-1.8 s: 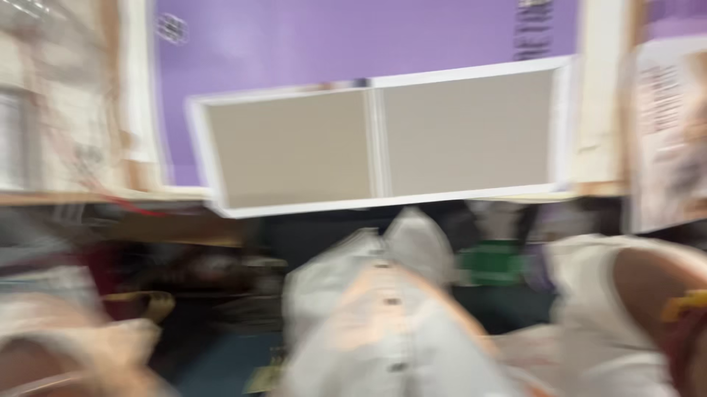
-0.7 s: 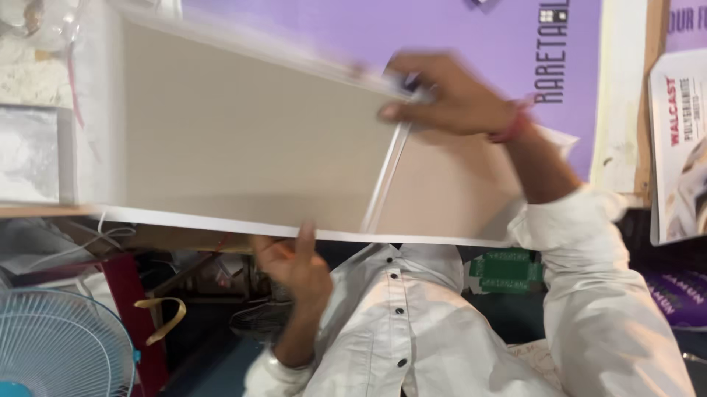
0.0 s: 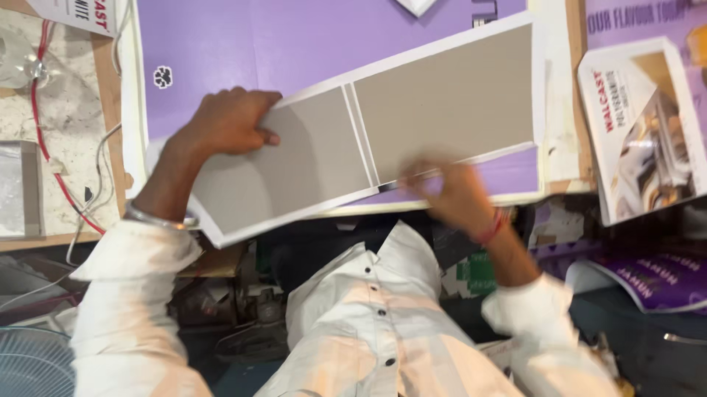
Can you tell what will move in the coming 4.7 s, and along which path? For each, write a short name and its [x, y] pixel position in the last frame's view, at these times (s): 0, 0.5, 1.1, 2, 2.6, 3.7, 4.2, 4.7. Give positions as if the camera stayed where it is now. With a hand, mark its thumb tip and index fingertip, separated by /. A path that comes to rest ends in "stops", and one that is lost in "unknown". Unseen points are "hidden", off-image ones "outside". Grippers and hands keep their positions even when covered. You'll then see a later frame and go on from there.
white-edged Walcast cardboard folder cover: [359, 135] [357, 157] [361, 150] [369, 167] [375, 171] [368, 169] [368, 175] [328, 166]
left hand: [275, 142]/[281, 104] [285, 132]/[287, 103] [282, 165]/[265, 102] [373, 165]/[378, 111] [415, 170]/[403, 111] [332, 174]/[288, 126] [342, 265]/[331, 259] [221, 190]/[217, 187]
right hand: [404, 189]/[412, 173] [429, 147]/[422, 104] [434, 160]/[429, 98] [458, 159]/[452, 105] [457, 148]/[457, 100] [474, 136]/[499, 97] [397, 139]/[404, 96] [438, 155]/[421, 129]

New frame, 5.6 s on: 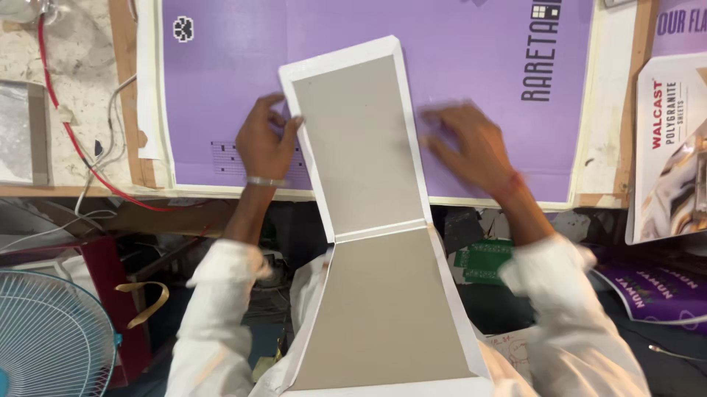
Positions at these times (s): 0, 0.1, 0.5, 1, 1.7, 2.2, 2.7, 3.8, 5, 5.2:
white-edged Walcast cardboard folder cover: [381, 232] [376, 232] [373, 231] [370, 231] [374, 235] [368, 239] [360, 237] [327, 246] [370, 267] [367, 257]
left hand: [304, 123]/[283, 102] [309, 110]/[289, 84] [312, 102]/[291, 77] [318, 101]/[299, 76] [321, 108]/[308, 83] [325, 107]/[310, 84] [327, 109]/[322, 81] [263, 216]/[269, 202] [290, 321]/[330, 292] [332, 236]/[339, 221]
right hand: [429, 145]/[428, 120] [412, 108]/[418, 78] [407, 93]/[414, 61] [411, 95]/[419, 62] [412, 98]/[414, 64] [408, 105]/[410, 66] [410, 122]/[411, 90] [406, 125]/[415, 102] [437, 156]/[447, 139] [421, 147]/[441, 122]

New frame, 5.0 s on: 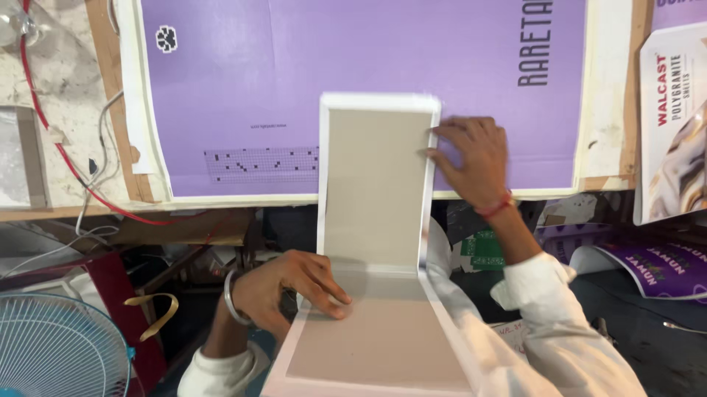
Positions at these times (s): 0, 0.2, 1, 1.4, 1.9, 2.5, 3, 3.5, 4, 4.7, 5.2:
white-edged Walcast cardboard folder cover: [373, 270] [370, 258] [370, 267] [371, 263] [371, 268] [371, 267] [364, 277] [366, 197] outside hidden hidden
white-edged Walcast cardboard folder cover: [676, 124] [676, 124] [676, 124] [676, 124] [676, 124] [676, 124] [676, 124] [676, 124] [676, 124] outside [454, 116]
left hand: [296, 334]/[334, 299] [333, 241]/[338, 225] [322, 126]/[306, 108] [325, 125]/[309, 103] [327, 126]/[316, 103] [330, 132]/[324, 103] [397, 172]/[367, 107] [284, 223]/[285, 206] [371, 35]/[385, 1] [497, 119]/[507, 103] [316, 88]/[383, 75]
right hand: [434, 150]/[444, 132] [418, 141]/[437, 114] [413, 150]/[434, 104] [416, 147]/[435, 101] [416, 147]/[432, 104] [412, 132]/[416, 104] [419, 164]/[422, 132] [454, 163]/[454, 138] [614, 168]/[620, 159] outside [575, 187]/[559, 173]

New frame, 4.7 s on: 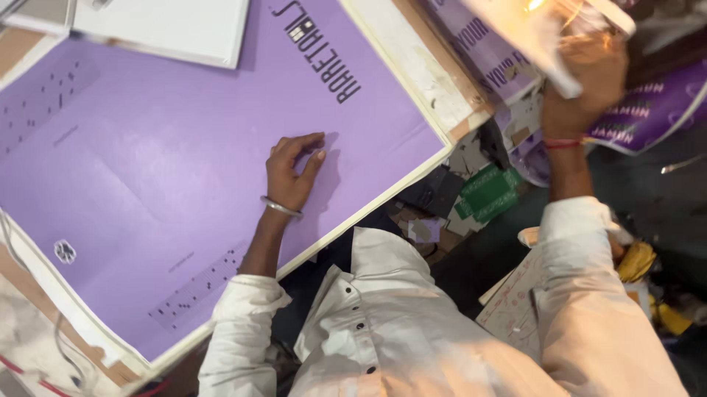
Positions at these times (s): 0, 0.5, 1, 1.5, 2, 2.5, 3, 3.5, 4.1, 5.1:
white-edged Walcast cardboard folder cover: [541, 28] [313, 155] [285, 169] [287, 170] [272, 177] [269, 176] [273, 168] [294, 153] [287, 183] [287, 214]
left hand: [322, 154]/[320, 137] [152, 243]/[205, 189] [180, 290]/[194, 243] [204, 311]/[197, 258] [268, 312]/[183, 289] [255, 308]/[219, 317] [266, 315]/[251, 308] [250, 293]/[230, 293] [172, 279]/[114, 285] [201, 247]/[180, 220]
right hand: [553, 50]/[558, 44] [418, 168]/[394, 168] [291, 273]/[287, 272] [275, 295]/[269, 299] [248, 300]/[249, 304] [240, 307]/[246, 311] [252, 304]/[248, 308] [319, 293]/[315, 272] [436, 159]/[475, 123] [314, 190]/[269, 149]

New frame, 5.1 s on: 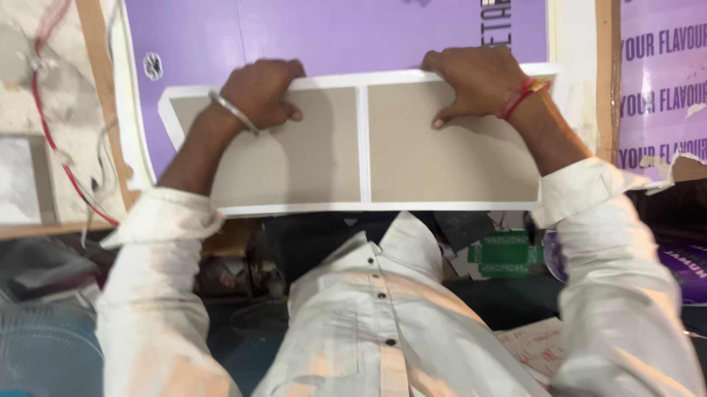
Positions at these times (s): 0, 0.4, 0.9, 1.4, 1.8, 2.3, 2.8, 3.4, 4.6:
white-edged Walcast cardboard folder cover: [363, 143] [365, 141] [378, 137] [373, 135] [364, 137] [365, 149] [359, 157] [309, 175] [364, 126]
left hand: [299, 115]/[298, 78] [318, 131]/[300, 83] [285, 139]/[243, 83] [265, 114]/[235, 76] [365, 125]/[359, 43] [376, 137]/[356, 82] [296, 180]/[285, 181] [296, 257]/[256, 228] [285, 106]/[283, 74]
right hand: [436, 130]/[425, 67] [433, 115]/[426, 72] [462, 148]/[482, 58] [482, 135]/[507, 76] [401, 141]/[390, 54] [406, 135]/[418, 70] [419, 133]/[444, 70] [333, 142]/[326, 110] [451, 104]/[453, 59]

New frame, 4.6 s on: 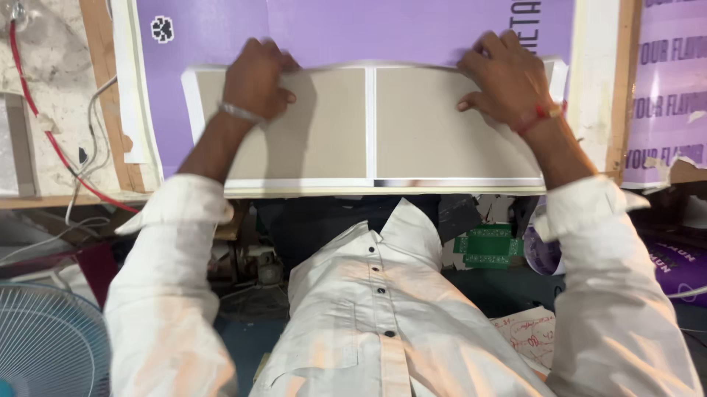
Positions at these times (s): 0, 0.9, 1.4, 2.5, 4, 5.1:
white-edged Walcast cardboard folder cover: [371, 125] [365, 127] [370, 137] [376, 150] [353, 236] [354, 237]
left hand: [292, 101]/[292, 69] [260, 134]/[223, 76] [337, 156]/[338, 65] [293, 219]/[301, 228] [298, 119]/[272, 89] [291, 101]/[277, 79]
right hand: [458, 108]/[463, 64] [468, 129]/[493, 58] [402, 145]/[391, 63] [339, 185]/[328, 122] [379, 100]/[391, 68] [376, 108]/[379, 44]

